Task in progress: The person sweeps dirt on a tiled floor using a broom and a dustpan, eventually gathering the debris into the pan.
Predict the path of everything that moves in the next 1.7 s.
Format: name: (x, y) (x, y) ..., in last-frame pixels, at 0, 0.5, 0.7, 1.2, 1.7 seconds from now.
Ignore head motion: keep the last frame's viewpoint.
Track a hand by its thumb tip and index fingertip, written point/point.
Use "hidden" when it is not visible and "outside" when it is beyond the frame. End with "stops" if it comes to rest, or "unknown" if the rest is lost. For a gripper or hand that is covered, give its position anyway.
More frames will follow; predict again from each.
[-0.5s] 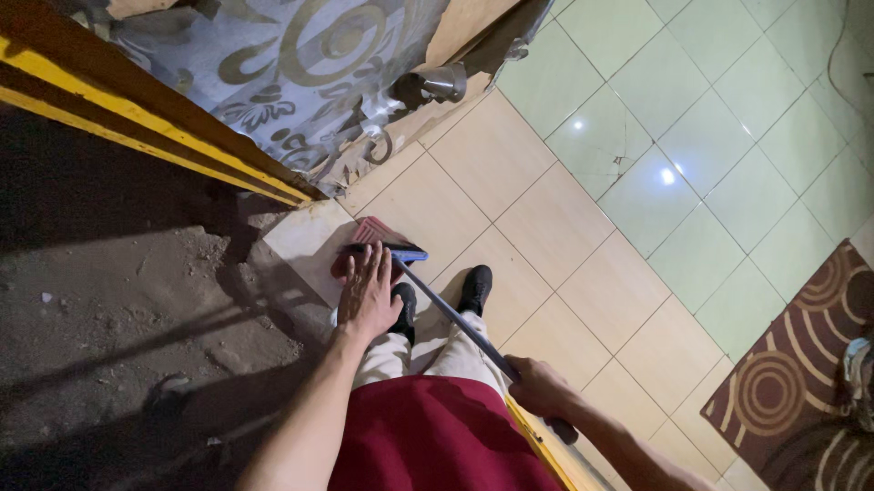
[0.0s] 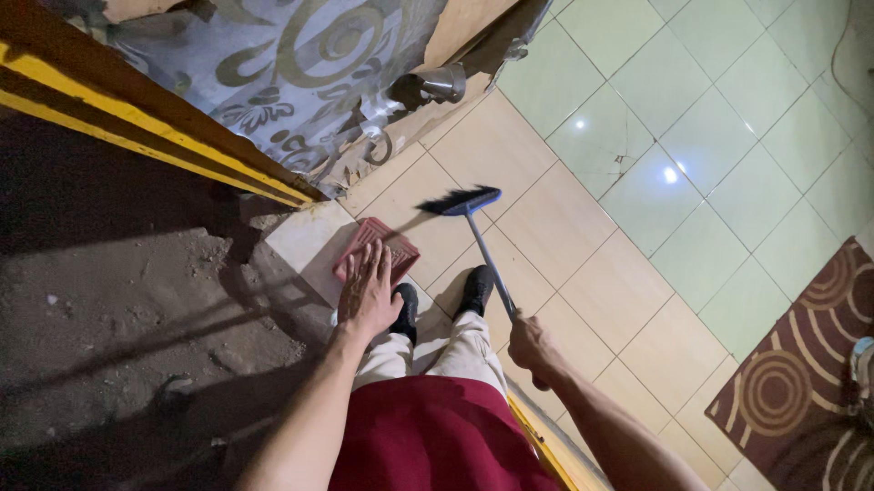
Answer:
blue broom with black bristles: (489, 265) (469, 289) (493, 264) (448, 305) (484, 259)
right hand: (517, 336)/(519, 317) (530, 374)/(522, 350) (526, 341)/(525, 323) (497, 368)/(487, 355) (502, 322)/(504, 308)

